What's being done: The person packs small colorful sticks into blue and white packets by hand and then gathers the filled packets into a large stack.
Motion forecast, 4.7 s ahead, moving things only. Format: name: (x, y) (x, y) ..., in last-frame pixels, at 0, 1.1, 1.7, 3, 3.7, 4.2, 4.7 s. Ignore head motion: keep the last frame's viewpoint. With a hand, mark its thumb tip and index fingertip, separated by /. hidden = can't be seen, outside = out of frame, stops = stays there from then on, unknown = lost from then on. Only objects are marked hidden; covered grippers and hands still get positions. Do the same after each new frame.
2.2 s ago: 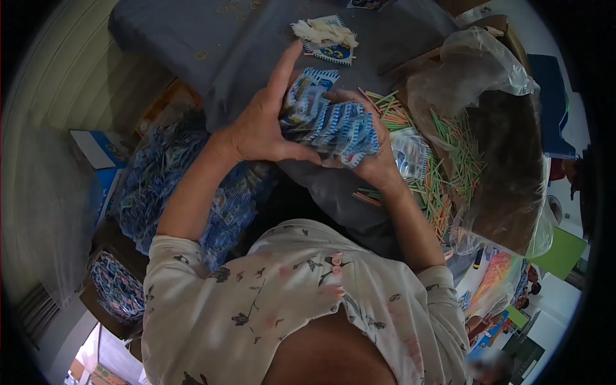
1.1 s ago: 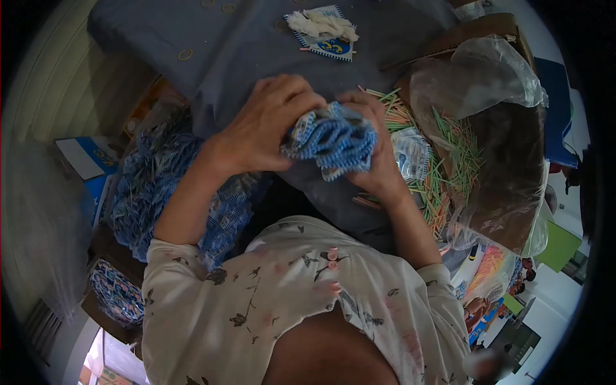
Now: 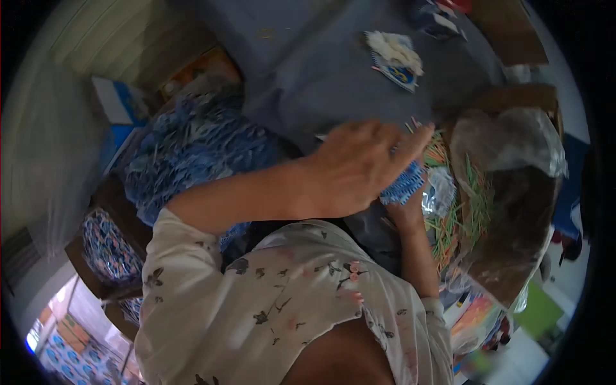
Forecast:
stack of filled blue and white packets: (399, 181) (214, 97) (225, 95) hidden hidden hidden hidden
left hand: (379, 182)/(422, 131) (210, 104)/(212, 78) (208, 92)/(218, 76) (419, 213)/(424, 201) (399, 192)/(396, 185) (195, 93)/(197, 76) (195, 95)/(200, 78)
right hand: (369, 179)/(392, 139) (320, 160)/(313, 132) (344, 192)/(336, 168) (475, 210)/(478, 204) (475, 194)/(486, 179) (476, 203)/(489, 187) (480, 200)/(491, 184)

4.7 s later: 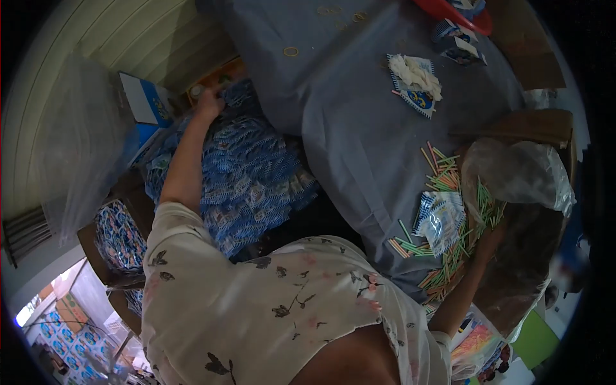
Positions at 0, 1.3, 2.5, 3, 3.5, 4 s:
blue and white packet: hidden (452, 207) (491, 243) (494, 239) (494, 242) (395, 153)
bunch of colorful sticks: hidden (491, 225) (515, 264) (519, 265) hidden hidden
left hand: (221, 102)/(227, 86) (441, 227)/(450, 226) (483, 247)/(488, 243) (481, 242)/(481, 236) (490, 248)/(497, 244) (415, 145)/(419, 137)
right hand: (491, 226)/(503, 212) (493, 220)/(498, 213) (524, 254)/(503, 227) (530, 253)/(511, 228) (515, 247)/(507, 224) (498, 224)/(509, 210)

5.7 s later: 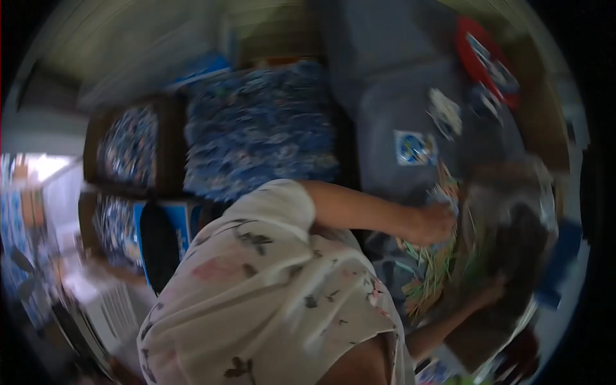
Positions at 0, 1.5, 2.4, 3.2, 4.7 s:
plastic-lined cardboard box of sticks: (505, 250) (505, 250) (505, 250) (505, 250) (494, 276)
blue and white packet: hidden (482, 264) (480, 260) (411, 147) (411, 147)
left hand: (431, 238)/(433, 233) (477, 262)/(479, 259) (484, 259)/(487, 259) (447, 203)/(454, 201) (533, 179)/(555, 193)
right hand: (494, 278)/(502, 273) (512, 275)/(503, 252) (508, 264)/(509, 243) (463, 270)/(474, 261) (555, 289)/(554, 312)

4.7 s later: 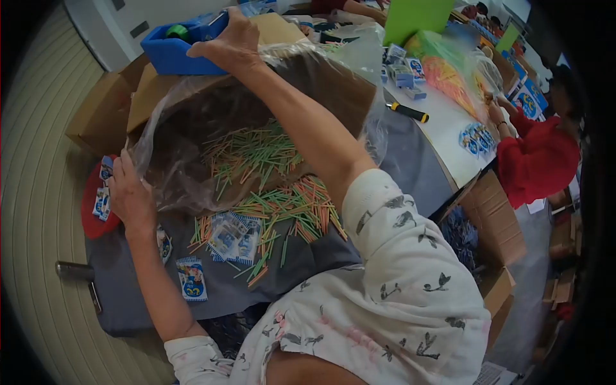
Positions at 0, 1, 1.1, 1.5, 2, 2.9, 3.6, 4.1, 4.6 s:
blue tape dispenser: (183, 50) (417, 121) (407, 127) (409, 135) stops
plastic-lined cardboard box of sticks: (250, 130) (267, 124) (263, 123) (262, 125) (240, 123) (240, 118) (244, 134) (274, 151) (274, 151)
left hand: (133, 180)/(122, 147) (129, 180)/(123, 150) (129, 181)/(123, 151) (155, 179)/(137, 143) (338, 137)/(322, 119) (292, 116)/(264, 98) (351, 149)/(330, 110) (298, 247)/(276, 199) (270, 256)/(245, 227)
right hand: (194, 51)/(228, 11) (426, 138)/(445, 131) (417, 140)/(435, 133) (371, 138)/(392, 106) (339, 177)/(340, 148) (292, 188)/(280, 168) (328, 188)/(323, 161) (356, 207)/(355, 173) (312, 215)/(301, 179)

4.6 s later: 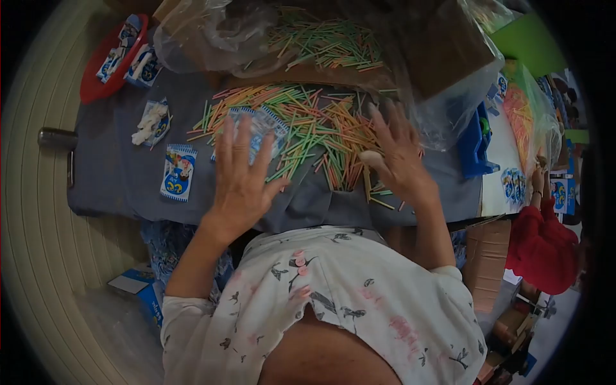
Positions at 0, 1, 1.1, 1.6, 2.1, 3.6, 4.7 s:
grey table cloth: (298, 202) (298, 202) (298, 202) (310, 209) (308, 170) (289, 195) (289, 195)
left hand: (285, 182)/(274, 135) (246, 238)/(238, 215) (238, 233)/(233, 214) (216, 214)/(217, 207) (193, 192)/(193, 184) (252, 149)/(248, 125) (141, 123)/(140, 124)
right hand: (356, 159)/(365, 113) (379, 196)/(382, 158) (384, 223)/(382, 192) (441, 197)/(446, 194) (476, 178)/(479, 179) (323, 135)/(308, 102) (319, 123)/(299, 99)

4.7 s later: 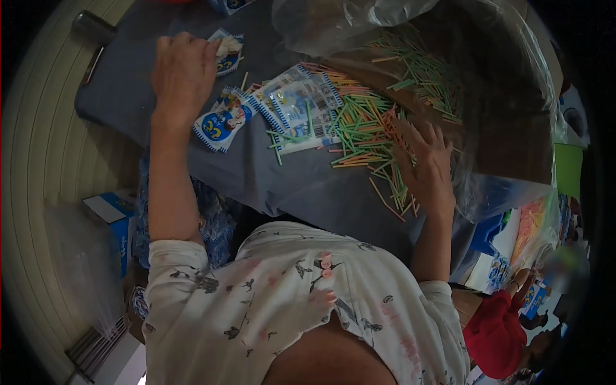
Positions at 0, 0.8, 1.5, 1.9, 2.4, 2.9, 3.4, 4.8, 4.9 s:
blue and white packet: hidden hidden (305, 99) (305, 98) (315, 109) (398, 147) (413, 145) (220, 130) (220, 130)
bunch of colorful sticks: hidden (420, 145) (407, 153) (453, 178) (446, 174) (458, 172) (431, 147) hidden hidden
bunch of colorful sticks: hidden hidden hidden hidden hidden hidden hidden (420, 153) (441, 161)
left hand: (216, 49)/(213, 49) (301, 127)/(301, 122) (298, 123)/(304, 118) (304, 124)/(309, 115) (303, 127)/(310, 120) (376, 151)/(381, 143) (393, 151)/(400, 136) (317, 145)/(320, 135) (315, 143)/(320, 133)
right hand: (401, 153)/(397, 122) (402, 173)/(408, 161) (400, 158)/(409, 139) (431, 158)/(424, 140) (426, 161)/(407, 143) (471, 168)/(414, 124) (457, 157)/(430, 99) (416, 151)/(423, 143) (420, 150)/(423, 139)

